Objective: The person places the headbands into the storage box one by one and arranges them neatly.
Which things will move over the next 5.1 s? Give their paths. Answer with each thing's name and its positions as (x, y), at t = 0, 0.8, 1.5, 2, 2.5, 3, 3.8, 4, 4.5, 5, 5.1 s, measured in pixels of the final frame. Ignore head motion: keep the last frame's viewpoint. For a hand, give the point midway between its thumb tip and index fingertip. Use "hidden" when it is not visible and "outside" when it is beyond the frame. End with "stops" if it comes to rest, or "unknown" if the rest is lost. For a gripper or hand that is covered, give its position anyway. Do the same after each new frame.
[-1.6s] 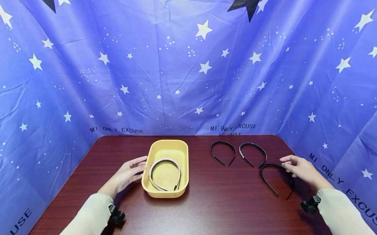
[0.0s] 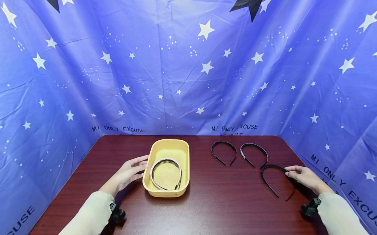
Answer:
black toothed headband: (278, 178) (280, 180) (277, 179) (269, 176) (260, 172) (248, 172) (230, 173) (226, 172) (216, 170) (205, 169) (202, 168)
right hand: (290, 173) (292, 172) (288, 171) (280, 166) (271, 163) (258, 162) (240, 161) (236, 160) (226, 158) (214, 156) (212, 156)

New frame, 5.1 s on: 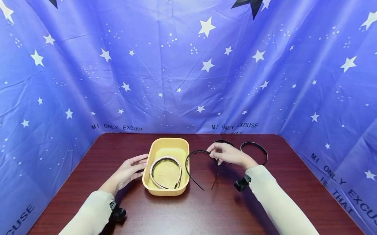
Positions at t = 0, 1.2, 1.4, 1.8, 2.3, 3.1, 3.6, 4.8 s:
black toothed headband: (202, 167) (176, 165) (173, 165) (169, 166) (167, 168) (166, 171) stops
right hand: (213, 155) (186, 151) (183, 151) (178, 151) (176, 153) (175, 157) stops

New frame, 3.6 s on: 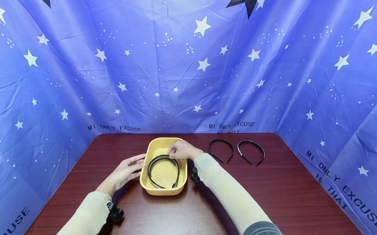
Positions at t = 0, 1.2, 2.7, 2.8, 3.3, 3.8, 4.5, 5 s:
right hand: (172, 157) (171, 155) (178, 151) (180, 151) (193, 149) (209, 144) (226, 139) (232, 141)

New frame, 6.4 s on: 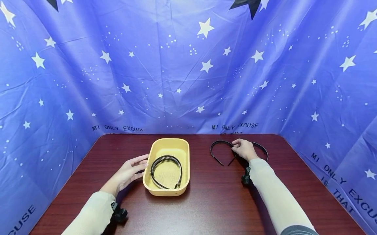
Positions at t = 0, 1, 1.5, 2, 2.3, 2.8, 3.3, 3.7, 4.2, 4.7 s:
black toothed headband: (223, 152) (223, 153) (224, 154) (222, 154) (221, 153) (216, 153) (209, 153) (203, 153) (194, 154) (184, 156)
right hand: (236, 146) (235, 144) (235, 145) (233, 144) (232, 144) (226, 145) (220, 144) (213, 144) (204, 145) (194, 146)

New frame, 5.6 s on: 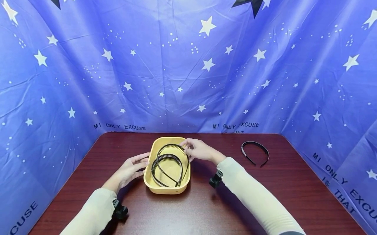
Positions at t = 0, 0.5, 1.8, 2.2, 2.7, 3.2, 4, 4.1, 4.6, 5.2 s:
black toothed headband: (173, 162) (170, 165) (167, 167) stops
right hand: (184, 150) (182, 152) (179, 155) (179, 156) (179, 156) (179, 156) (178, 153) (178, 153) (180, 152) (192, 150)

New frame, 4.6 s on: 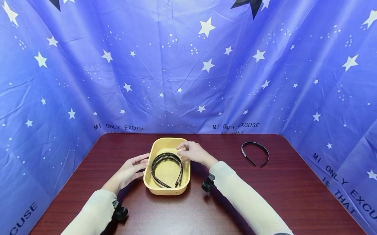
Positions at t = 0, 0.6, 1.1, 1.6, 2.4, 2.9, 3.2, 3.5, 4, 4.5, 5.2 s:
right hand: (180, 152) (192, 151) (209, 148) (229, 148) (261, 147) (270, 148) (272, 149) (271, 150) (271, 150) (270, 152) (270, 154)

